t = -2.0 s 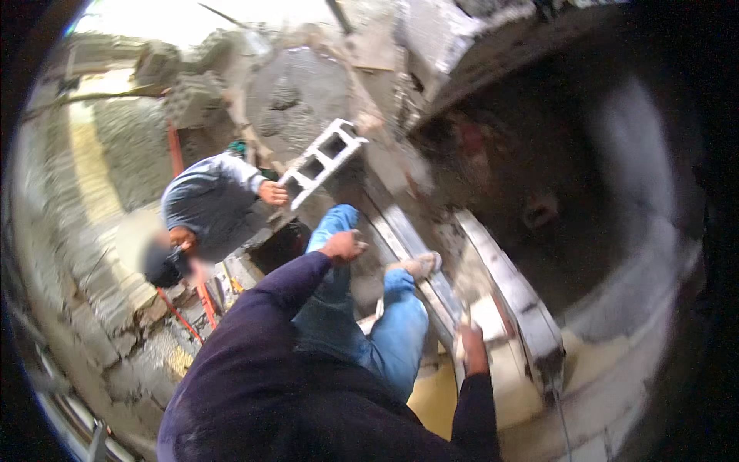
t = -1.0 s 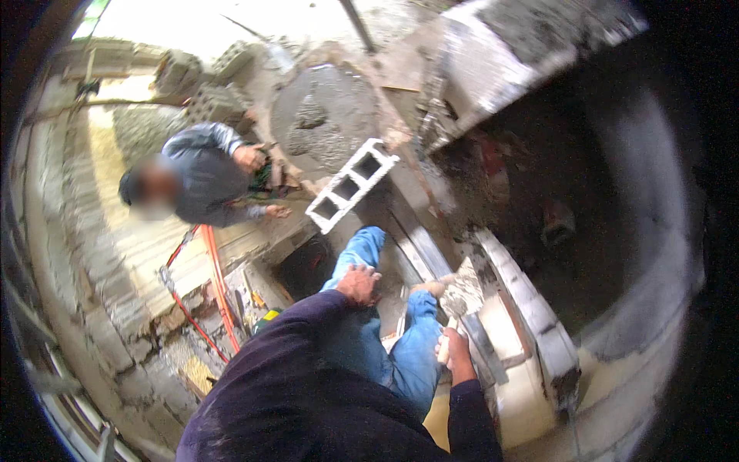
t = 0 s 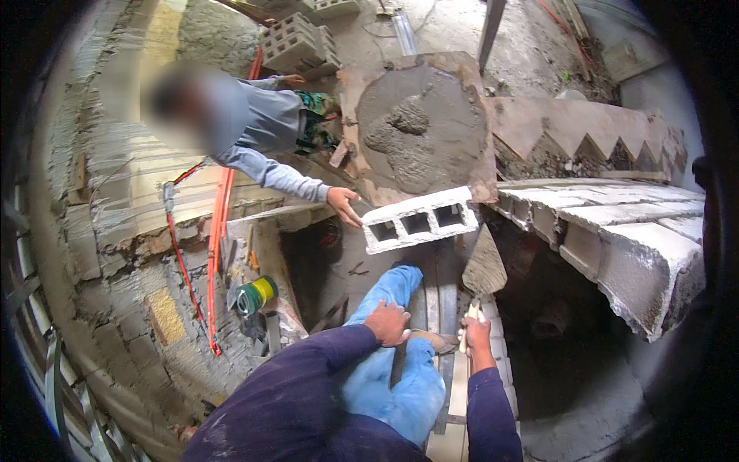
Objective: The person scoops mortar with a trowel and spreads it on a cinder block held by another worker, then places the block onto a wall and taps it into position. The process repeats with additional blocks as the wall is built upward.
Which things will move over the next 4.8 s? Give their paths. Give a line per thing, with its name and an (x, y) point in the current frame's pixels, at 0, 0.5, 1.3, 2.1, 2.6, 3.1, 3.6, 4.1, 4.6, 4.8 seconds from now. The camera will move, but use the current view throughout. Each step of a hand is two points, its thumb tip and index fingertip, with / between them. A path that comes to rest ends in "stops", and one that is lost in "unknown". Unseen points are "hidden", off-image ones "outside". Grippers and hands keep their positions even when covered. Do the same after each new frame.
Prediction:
pointed masonry trowel with wooden handle: (482, 277) (484, 238) (458, 101) (473, 127) (404, 150) (423, 159) (488, 312) (463, 433) outside outside
left hand: (407, 333)/(404, 317) (431, 321)/(424, 308) (502, 311)/(501, 302) (509, 289)/(506, 279) (506, 297)/(503, 283) (499, 314)/(493, 309) (416, 348)/(417, 335) (417, 326)/(420, 308) (419, 373)/(425, 356) (426, 382)/(431, 365)
right hand: (464, 320)/(465, 315) (471, 283)/(473, 284) (469, 125)/(476, 122) (482, 148)/(489, 144) (421, 161)/(429, 162) (444, 194)/(452, 193) (479, 359)/(485, 351) (429, 459)/(436, 449) outside outside

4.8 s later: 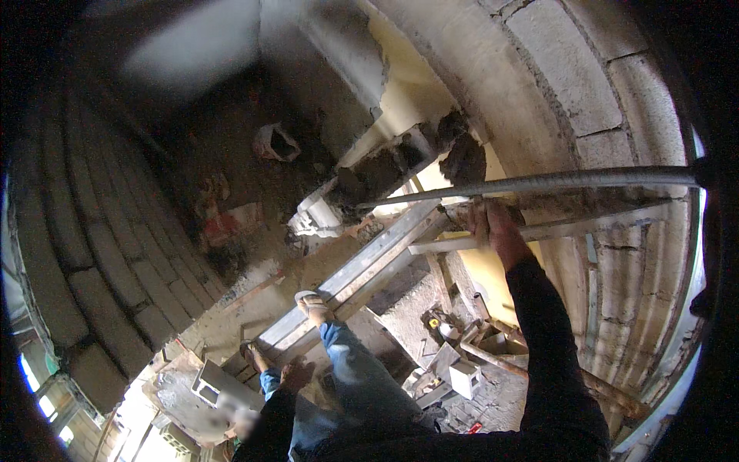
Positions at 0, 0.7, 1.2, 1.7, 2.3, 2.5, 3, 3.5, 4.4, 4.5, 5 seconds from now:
pointed masonry trowel with wooden handle: (468, 173) (492, 132) (484, 136) (479, 141) (473, 140) (479, 143) (470, 158) (454, 221) (182, 380) (180, 383) (222, 392)
left hand: (314, 364)/(303, 359) (309, 361)/(303, 359) (324, 373)/(320, 369) (323, 369)/(320, 367) (327, 368)/(325, 368) (327, 367)/(324, 366) (326, 367)/(321, 366) (325, 358)/(324, 359) (252, 354)/(255, 348) (240, 352)/(243, 346) (205, 361)/(209, 350)
right hand: (479, 202)/(474, 211) (480, 166)/(485, 154) (486, 165)/(489, 160) (481, 172)/(483, 159) (477, 177)/(480, 163) (479, 178)/(483, 167) (462, 197)/(471, 190) (438, 246)/(441, 236) (190, 370)/(188, 363) (181, 374)/(177, 366) (214, 386)/(210, 380)

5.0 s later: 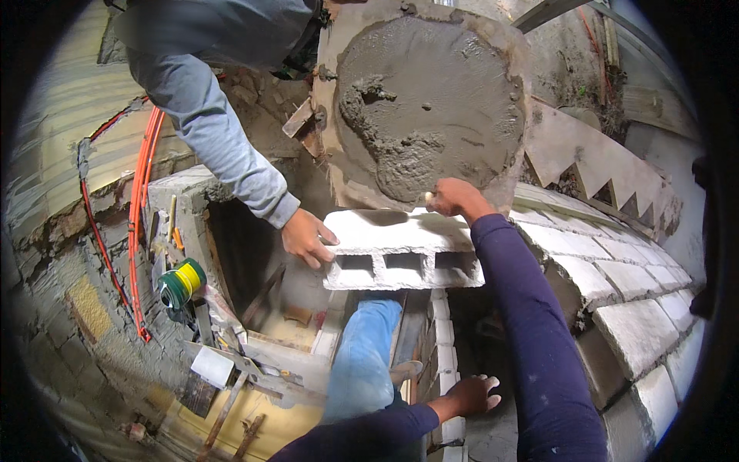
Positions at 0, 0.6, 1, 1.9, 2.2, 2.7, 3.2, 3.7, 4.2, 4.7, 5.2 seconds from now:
pointed masonry trowel with wooden handle: (411, 192) (425, 168) (365, 134) (436, 105) (474, 179) (407, 159) (429, 200) (471, 397) outside outside outside
left hand: (495, 399)/(493, 384) (510, 383)/(507, 365) (506, 383)/(508, 370) (513, 377)/(508, 362) (517, 377)/(512, 360) (508, 377)/(505, 362) (489, 384)/(483, 371) (390, 388)/(389, 370) (370, 383)/(369, 368) (381, 392)/(383, 384) (386, 377)/(382, 368)
right hand: (435, 205)/(443, 199) (443, 192)/(454, 190) (378, 157)/(386, 162) (471, 133)/(473, 126) (496, 201)/(504, 189) (435, 181)/(444, 178) (457, 249)/(463, 239) (450, 436)/(456, 423) outside outside outside

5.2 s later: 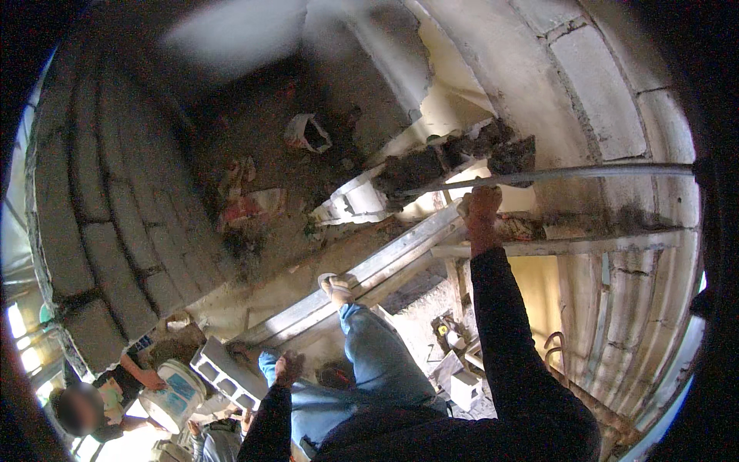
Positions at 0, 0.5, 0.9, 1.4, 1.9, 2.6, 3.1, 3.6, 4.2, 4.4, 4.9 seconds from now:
pointed masonry trowel with wooden handle: (508, 169) (483, 158) (495, 238) (238, 307) (168, 370) (180, 343) (205, 377) (199, 383) (198, 386) (222, 365) (376, 303)
left hand: (297, 355)/(297, 355) (298, 368)/(292, 359) (324, 355)/(322, 358) (302, 346)/(305, 344) (237, 337)/(243, 331) (202, 345)/(209, 335) (206, 344)/(212, 336) (210, 342)/(216, 332) (278, 354)/(284, 352) (289, 361)/(287, 358) (307, 367)/(304, 364)
right hand: (464, 186)/(468, 187) (460, 189)/(465, 195) (446, 210)/(449, 214) (274, 315)/(270, 307) (160, 350)/(157, 350) (178, 334)/(175, 327) (203, 370)/(201, 360) (199, 374)/(200, 367) (209, 380)/(209, 368) (247, 366)/(249, 354) (398, 339)/(409, 334)

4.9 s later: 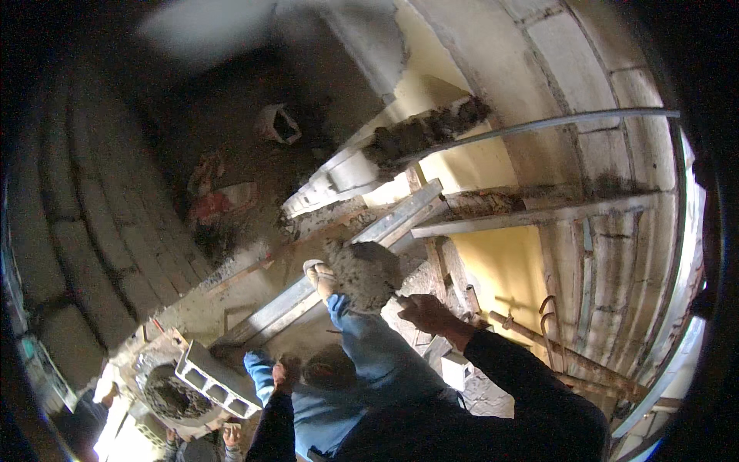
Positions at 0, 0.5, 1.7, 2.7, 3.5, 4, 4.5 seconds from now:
pointed masonry trowel with wooden handle: (372, 281) (480, 170) (468, 144) (341, 262) (152, 367) (167, 336) (176, 379)
left hand: (299, 362)/(295, 360) (351, 323)/(344, 316) (292, 332)/(292, 330) (329, 334)/(325, 335) (228, 338)/(235, 327) (198, 348)/(203, 335) (208, 341)/(211, 331)
right hand: (399, 315)/(409, 310) (486, 197)/(481, 208) (468, 181)/(471, 170) (368, 283)/(372, 282) (152, 349)/(149, 348) (170, 331)/(167, 322) (177, 369)/(176, 360)

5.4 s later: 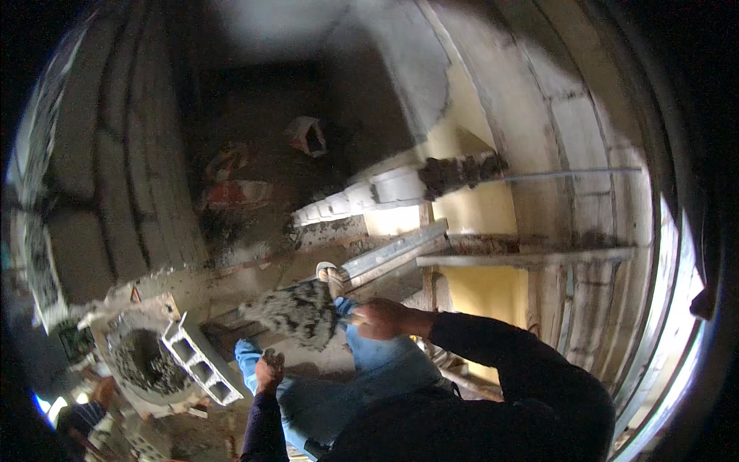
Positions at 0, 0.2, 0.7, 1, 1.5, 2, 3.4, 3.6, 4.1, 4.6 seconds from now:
pointed masonry trowel with wooden handle: (306, 314) (389, 293) (503, 191) (500, 198) (488, 183) (510, 178) (487, 183) (484, 185) (486, 186) (463, 189)
left hand: (281, 358)/(276, 354) (285, 352)/(274, 349) (291, 336)/(289, 332) (269, 346)/(266, 343) (273, 329)/(275, 322) (299, 325)/(301, 317) (305, 323)/(310, 315) (307, 322)/(313, 315) (300, 325)/(301, 319) (304, 326)/(305, 319)
right hand: (363, 333)/(360, 322) (422, 330)/(419, 321) (501, 207)/(496, 211) (479, 195)/(480, 196) (486, 219)/(489, 212) (503, 203)/(506, 195) (478, 213)/(483, 201) (472, 223)/(478, 206) (478, 224)/(480, 214) (466, 238)/(467, 224)

